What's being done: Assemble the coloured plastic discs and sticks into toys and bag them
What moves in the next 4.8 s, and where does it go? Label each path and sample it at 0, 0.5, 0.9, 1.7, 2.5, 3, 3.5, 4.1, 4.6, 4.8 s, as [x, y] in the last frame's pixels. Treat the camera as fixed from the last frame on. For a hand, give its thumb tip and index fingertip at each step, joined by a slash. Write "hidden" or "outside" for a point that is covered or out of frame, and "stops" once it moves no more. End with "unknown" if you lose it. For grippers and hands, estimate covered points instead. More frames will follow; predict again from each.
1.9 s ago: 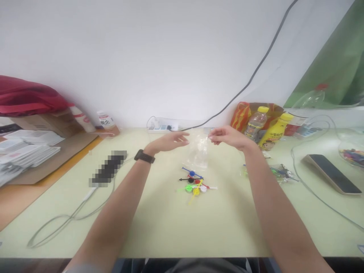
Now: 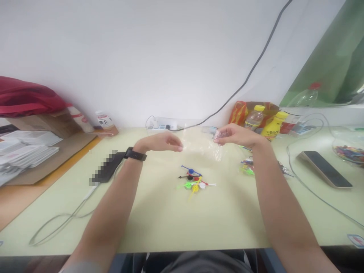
clear plastic bag: [201, 144] [197, 143] [203, 145] [204, 138] [183, 127] [188, 146] [189, 163] [181, 158] [187, 146] [185, 149]
left hand: [182, 151]/[183, 149] [178, 148]/[177, 151] [191, 134]/[193, 127] [198, 133]/[200, 135] [174, 120]/[172, 121] [176, 130]/[172, 132] [189, 143]/[187, 146] [190, 146]/[188, 148] [187, 133]/[202, 143] [186, 145]/[199, 143]
right hand: [214, 143]/[218, 145] [216, 142]/[213, 140] [212, 132]/[206, 124] [216, 125]/[192, 128] [204, 134]/[194, 137] [206, 143]/[206, 147] [205, 126]/[196, 130] [197, 148]/[197, 146] [196, 134]/[200, 133] [196, 140]/[199, 138]

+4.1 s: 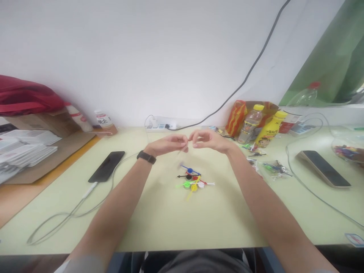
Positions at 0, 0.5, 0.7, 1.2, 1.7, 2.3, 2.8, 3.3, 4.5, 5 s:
clear plastic bag: [179, 158] [185, 145] [183, 149] [180, 148] [178, 150] [180, 152] [180, 152] [180, 152] [176, 153] [177, 153]
blue disc-and-stick toy: [190, 171] [190, 171] [190, 171] [190, 171] [194, 159] [213, 135] [203, 131] [194, 143] [172, 155] [171, 154]
red disc-and-stick toy: [195, 178] [195, 178] [195, 178] [195, 178] [195, 178] [195, 178] [195, 178] [195, 178] [195, 178] [202, 156]
left hand: [188, 145]/[186, 147] [185, 133]/[200, 142] [184, 144]/[198, 142] [176, 150]/[181, 142] [176, 152]/[182, 143] [180, 153]/[188, 146] [179, 154]/[186, 146] [184, 151]/[192, 145] [181, 149]/[187, 145] [180, 147]/[187, 145]
right hand: [195, 147]/[195, 145] [194, 133]/[198, 132] [194, 139]/[198, 138] [189, 163]/[187, 160] [194, 156]/[190, 154] [209, 124]/[211, 126] [206, 127]/[210, 126] [198, 138]/[199, 136] [187, 177]/[184, 177] [205, 149]/[202, 147]

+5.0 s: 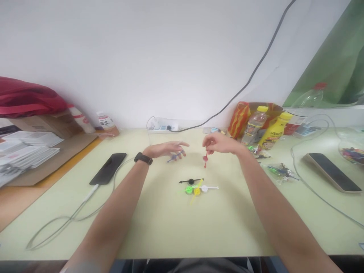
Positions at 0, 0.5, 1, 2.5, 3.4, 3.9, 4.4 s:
clear plastic bag: [179, 155] [183, 155] [183, 154] [181, 155] [187, 151] [187, 152] [184, 143]
blue disc-and-stick toy: [174, 157] [179, 157] [181, 156] [177, 158] [184, 157] [185, 156] [180, 151]
red disc-and-stick toy: [205, 159] [202, 137] [190, 147] [182, 153] [189, 152] [188, 153] [183, 149]
black disc-and-stick toy: [191, 181] [191, 181] [191, 181] hidden [190, 148] [188, 150] [184, 148]
left hand: [183, 149]/[189, 147] [188, 148]/[195, 146] [189, 148]/[197, 144] [187, 149]/[194, 146] [193, 153]/[201, 148] [188, 142]/[198, 151] [187, 145]/[186, 144]
right hand: [208, 151]/[205, 149] [209, 130]/[211, 128] [196, 140]/[197, 139] unknown

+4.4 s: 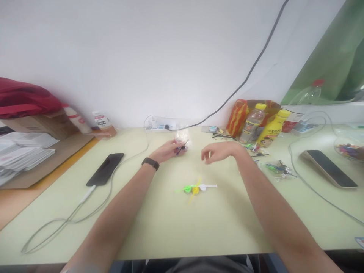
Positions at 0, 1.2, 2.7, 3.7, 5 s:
clear plastic bag: [182, 142] [194, 149] [194, 151] [195, 150] [190, 147]
black disc-and-stick toy: [183, 147] [195, 155] hidden hidden hidden
yellow disc-and-stick toy: [196, 190] [203, 132] [190, 154] [191, 154] hidden
white disc-and-stick toy: [203, 187] [203, 187] [197, 148] [199, 136] hidden
green disc-and-stick toy: [188, 189] [188, 189] [188, 189] [188, 189] [178, 171]
left hand: [185, 144]/[184, 144] [201, 161]/[199, 151] [200, 158]/[199, 154] [202, 158]/[200, 150] [199, 156]/[195, 153]
right hand: [207, 163]/[203, 160] [206, 129]/[202, 128] [198, 143]/[195, 144] [201, 133]/[196, 134] [192, 171]/[190, 174]

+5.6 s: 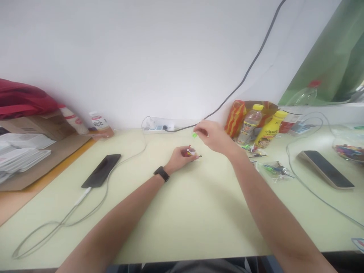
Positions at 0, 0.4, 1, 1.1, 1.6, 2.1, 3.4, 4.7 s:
clear plastic bag: [193, 151] [193, 151] [193, 149] [192, 150] [192, 154] [191, 172] [194, 190] [195, 192]
blue disc-and-stick toy: hidden hidden [187, 157] [186, 157] [186, 161] [184, 183] [185, 203] [186, 204]
red disc-and-stick toy: hidden hidden [188, 154] [187, 155] [187, 158] [185, 179] [187, 195] [187, 196]
black disc-and-stick toy: hidden hidden [192, 158] [191, 159] [191, 163] [191, 184] [193, 204] [194, 205]
yellow disc-and-stick toy: [189, 153] hidden hidden hidden [190, 157] [189, 178] [189, 197] [189, 199]
white disc-and-stick toy: [192, 151] [192, 152] [192, 153] [192, 154] [191, 157] [192, 177] [194, 192] [194, 193]
green disc-and-stick toy: [195, 135] [197, 152] [199, 154] [197, 155] [197, 158] [199, 177] [201, 193] [202, 194]
left hand: [199, 157]/[195, 154] [199, 156]/[197, 147] [188, 139]/[188, 138] [186, 137]/[186, 137] [185, 144]/[185, 143] [183, 161]/[184, 162] [184, 168]/[186, 167] [191, 171]/[191, 172]
right hand: [200, 132]/[196, 136] [198, 135]/[193, 136] [199, 141]/[197, 138] [198, 140]/[197, 139] [198, 138]/[199, 142] [201, 167]/[202, 167] [207, 170]/[202, 168] [200, 170]/[200, 174]

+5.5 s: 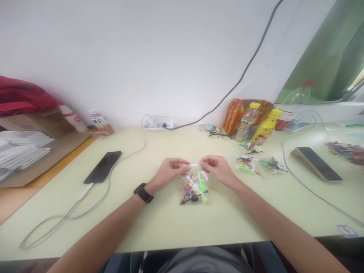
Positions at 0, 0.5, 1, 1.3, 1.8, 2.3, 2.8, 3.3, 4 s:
clear plastic bag: [196, 186] [195, 184] [194, 180] [193, 178] stops
blue disc-and-stick toy: [187, 198] [188, 195] [187, 189] [185, 187] [185, 187] [185, 184] stops
red disc-and-stick toy: [188, 191] [189, 188] [188, 184] [186, 181] stops
black disc-and-stick toy: [195, 199] [195, 195] [194, 190] [192, 187] [193, 188] [192, 185] [191, 186] [193, 187] [191, 185]
yellow disc-and-stick toy: [191, 193] [191, 190] [191, 184] [189, 182] [189, 182] [190, 180] stops
white disc-and-stick toy: [195, 187] [196, 185] [195, 181] [193, 179] [194, 178] [194, 177] [193, 178] [195, 179] [193, 176]
green disc-and-stick toy: [202, 187] [202, 184] [201, 181] [200, 179] [201, 178] [200, 176] stops
left hand: [190, 168]/[190, 166] [188, 166]/[189, 165] [186, 163]/[187, 161] [184, 161]/[187, 161] [186, 163]/[187, 159] stops
right hand: [200, 163]/[200, 165] [199, 165]/[197, 164] [202, 162]/[200, 159] [203, 161]/[200, 160] [201, 162]/[200, 157] [203, 161]/[200, 159] [202, 163]/[200, 162] [203, 162]/[202, 163] [200, 164]/[198, 163]

